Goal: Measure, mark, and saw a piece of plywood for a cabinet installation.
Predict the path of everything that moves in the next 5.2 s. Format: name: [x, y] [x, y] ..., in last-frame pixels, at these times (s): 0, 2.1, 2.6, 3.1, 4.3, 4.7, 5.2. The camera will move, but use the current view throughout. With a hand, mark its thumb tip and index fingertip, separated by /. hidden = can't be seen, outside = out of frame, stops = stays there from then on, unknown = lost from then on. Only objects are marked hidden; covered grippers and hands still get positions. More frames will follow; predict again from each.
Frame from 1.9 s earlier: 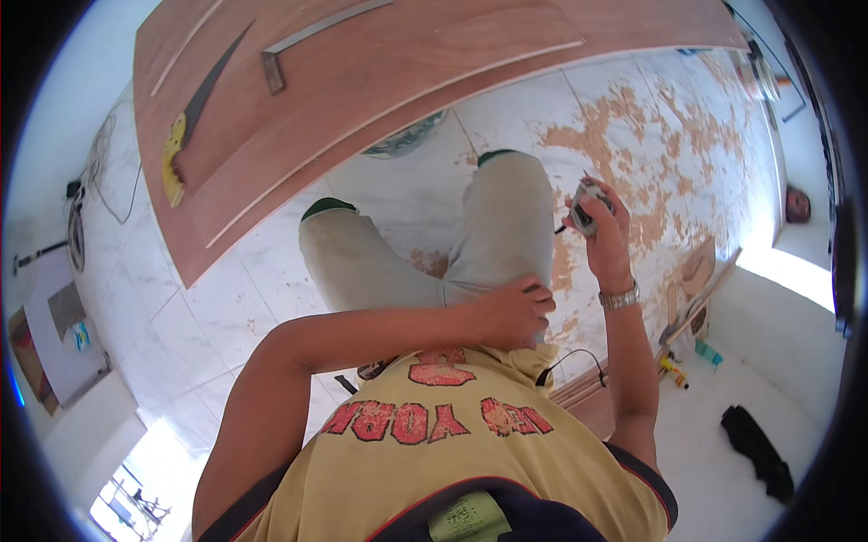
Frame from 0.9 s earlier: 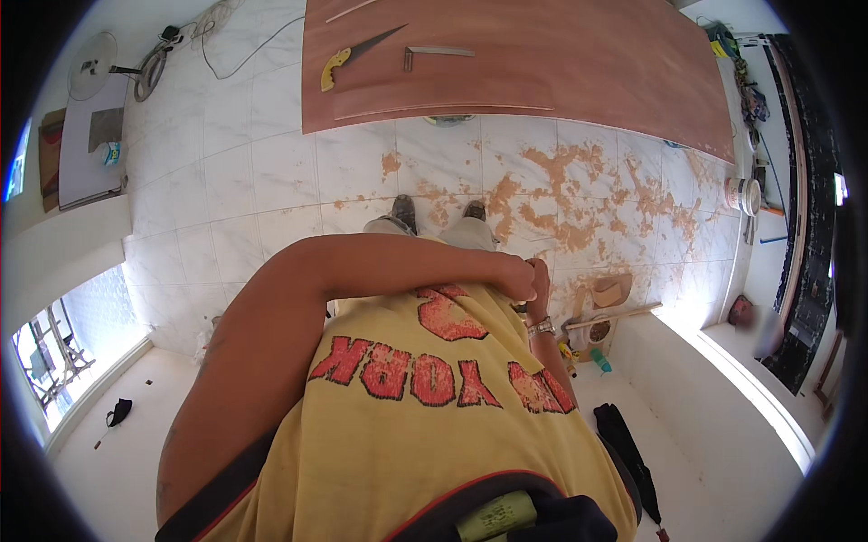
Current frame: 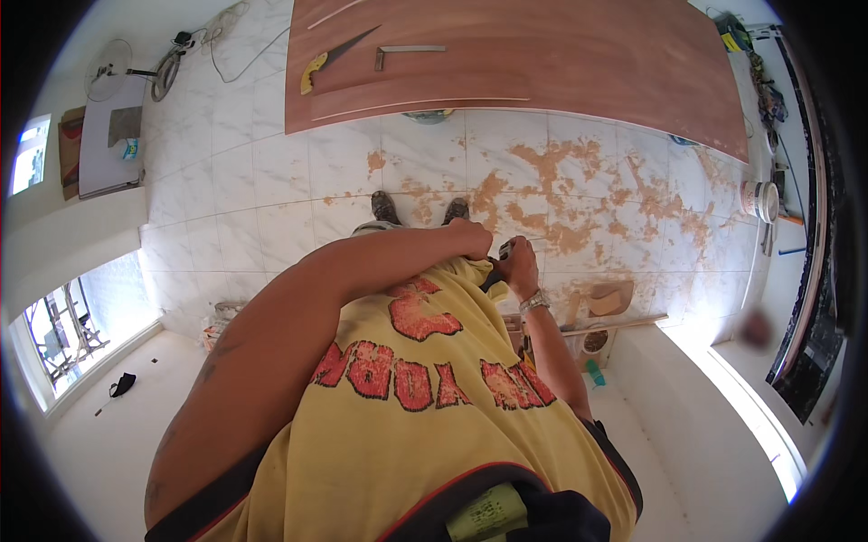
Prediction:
large plywood sheet: [509, 58] [509, 58] [509, 58] [509, 58] [403, 78] [394, 71] [384, 55]
left hand: [483, 261]/[479, 247] [333, 198]/[332, 201] [250, 275]/[252, 279] [273, 178]/[276, 184] [291, 110]/[299, 114] [295, 114]/[300, 117] [344, 120]/[350, 91]
right hand: [489, 261]/[511, 245] [459, 232]/[495, 176] unknown

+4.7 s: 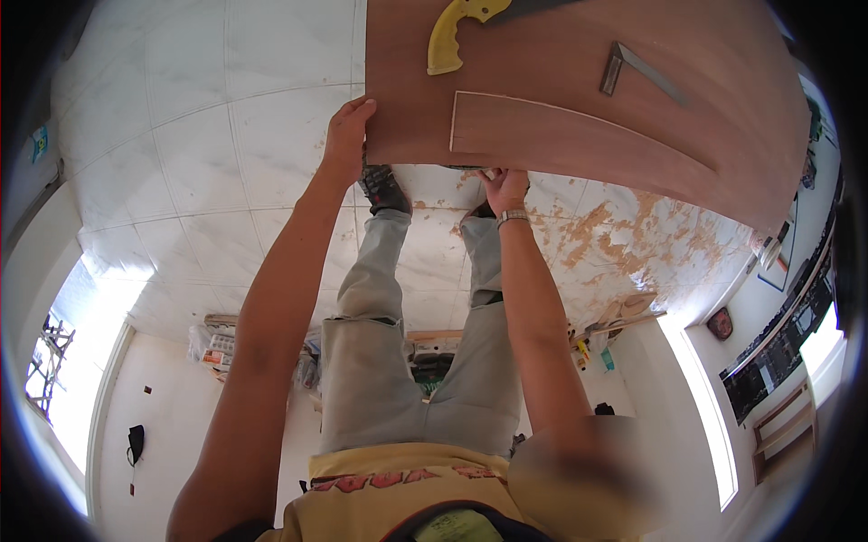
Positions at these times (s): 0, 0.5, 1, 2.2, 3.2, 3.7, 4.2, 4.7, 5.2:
hand saw with yellow handle: [491, 11] [491, 11] [491, 11] outside [243, 182] [244, 190] [270, 193] [247, 164] [240, 179]
long narrow plywood strip: [576, 138] [567, 136] [405, 134] [352, 130] [360, 135] [364, 132] [364, 130] [363, 133] [372, 136]
large plywood sheet: [597, 84] [619, 61] stops
left hand: [368, 103]/[366, 99] [493, 150]/[525, 100] [229, 196]/[232, 135] [298, 129]/[302, 100] [354, 99]/[332, 111] [355, 99]/[335, 110] [354, 98]/[335, 103] [353, 102]/[334, 111] [356, 101]/[339, 117]
right hand: [519, 149]/[504, 144] [448, 356]/[453, 350] [439, 454]/[438, 433] [487, 51]/[509, 57] [320, 250]/[354, 232] [330, 250]/[355, 228] [336, 246]/[361, 222] [329, 223]/[351, 208] [334, 218]/[351, 213]

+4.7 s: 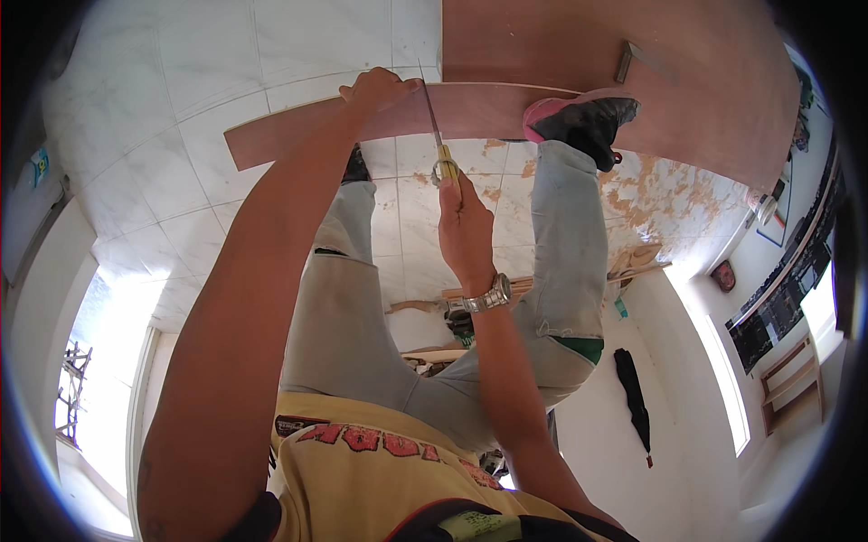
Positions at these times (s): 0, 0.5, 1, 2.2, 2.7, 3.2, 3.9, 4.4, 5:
hand saw with yellow handle: [439, 144] [445, 155] [435, 123] [436, 153] [440, 162] [436, 88] [451, 65] [451, 61] [433, 103]
left hand: [421, 87]/[398, 94] [424, 86]/[405, 99] [385, 104]/[379, 92] [380, 107]/[375, 95] [382, 106]/[378, 94] [386, 106]/[384, 92] [397, 98]/[401, 82] [401, 99]/[405, 85] [383, 101]/[387, 86]
right hand: [447, 188]/[451, 176] [452, 184]/[451, 180] [443, 155]/[445, 151] [440, 188]/[448, 198] [448, 193]/[451, 204] [436, 109]/[437, 120] [448, 94]/[456, 108] [450, 86]/[458, 97] [437, 137]/[446, 145]

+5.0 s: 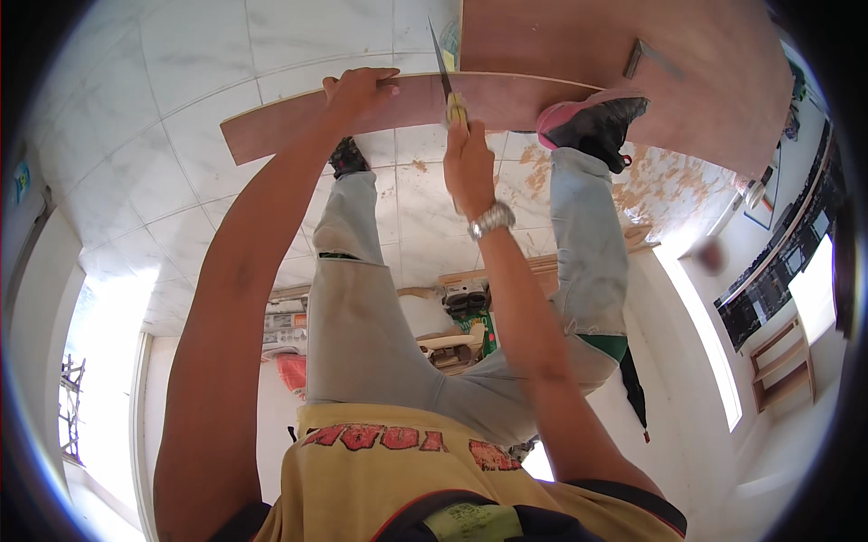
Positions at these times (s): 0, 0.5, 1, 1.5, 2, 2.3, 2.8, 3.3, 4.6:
hand saw with yellow handle: [450, 95] [453, 58] [467, 47] [471, 49] [457, 48] [460, 139] [459, 147] [457, 156] [463, 51]
long narrow plywood strip: [414, 100] [423, 100] [436, 97] [438, 96] [427, 96] [413, 99] [406, 103] [408, 101] [432, 97]
left hand: [395, 91]/[398, 76] [406, 93]/[400, 75] [417, 92]/[410, 74] [413, 94]/[407, 76] [408, 92]/[401, 75] [398, 94]/[389, 77] [398, 94]/[391, 78] [398, 93]/[389, 76] [413, 95]/[405, 78]
right hand: [460, 131]/[465, 139] [458, 85]/[462, 97] [466, 77]/[473, 89] [462, 81]/[470, 92] [453, 73]/[460, 86] [475, 170]/[476, 182] [474, 179]/[478, 193] [470, 178]/[474, 189] [459, 81]/[465, 99]

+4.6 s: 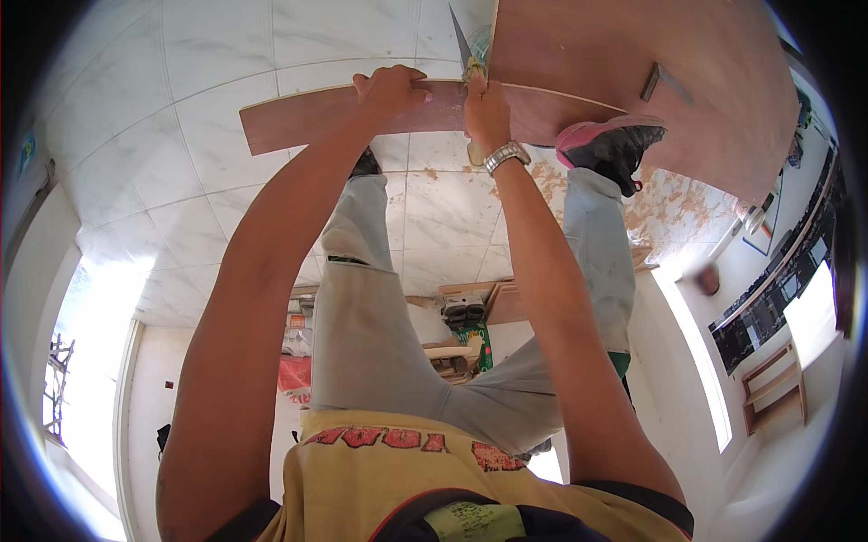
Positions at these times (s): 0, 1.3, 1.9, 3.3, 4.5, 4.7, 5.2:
hand saw with yellow handle: [471, 62] [480, 205] [455, 98] [491, 130] [505, 105] [494, 152] [503, 181]
long narrow plywood strip: [435, 107] [414, 111] [414, 107] [422, 110] [440, 104] [411, 117] [402, 115]
left hand: [417, 104]/[410, 86] [403, 103]/[394, 86] [255, 101]/[227, 118] [269, 104]/[255, 113] [294, 98]/[273, 103] [269, 122]/[245, 130] [262, 124]/[240, 132]
right hand: [465, 92]/[469, 110] [484, 226]/[482, 238] [455, 141]/[465, 134] [503, 145]/[515, 139] [506, 117]/[516, 116] [508, 168]/[520, 160] [511, 201]/[525, 197]

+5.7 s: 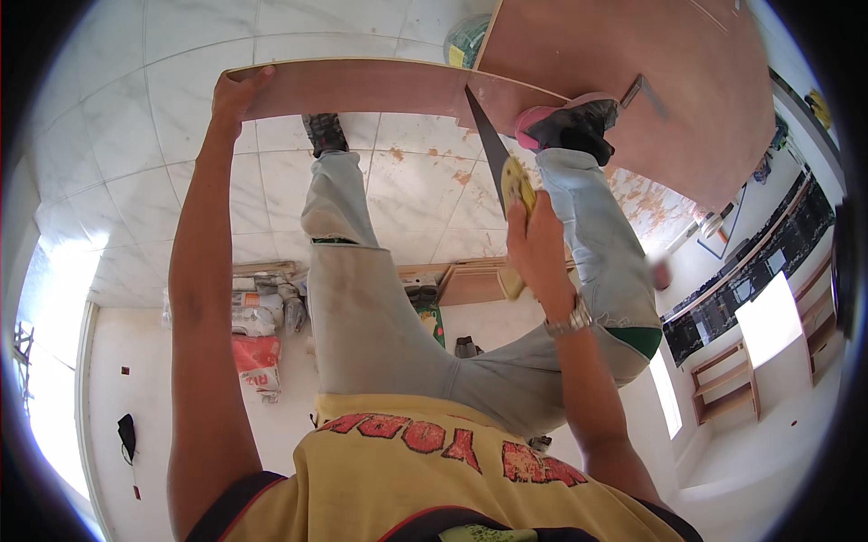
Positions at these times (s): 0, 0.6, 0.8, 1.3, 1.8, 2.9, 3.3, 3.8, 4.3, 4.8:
hand saw with yellow handle: [506, 171] [501, 87] [494, 180] [484, 164] [482, 180] [491, 125] [496, 109] [496, 108] [500, 114] [505, 142]
long narrow plywood strip: [414, 87] [444, 88] [415, 92] [411, 92] [411, 89] [435, 86] [443, 92] [435, 94] [440, 99] [429, 99]
left hand: [276, 69]/[251, 74] [310, 60]/[287, 62] [279, 70]/[252, 75] [275, 72]/[250, 74] [272, 71]/[245, 76] [295, 64]/[279, 67] [442, 76]/[444, 29] [451, 96]/[441, 78] [453, 93]/[443, 78] [440, 91]/[432, 76]
right hand: [507, 190]/[518, 193] [498, 109]/[510, 113] [494, 201]/[507, 203] [485, 195]/[497, 197] [482, 205]/[494, 210] [486, 150]/[498, 156] [492, 132]/[508, 121] [492, 124]/[505, 122] [499, 133]/[514, 129] [509, 166]/[525, 161]

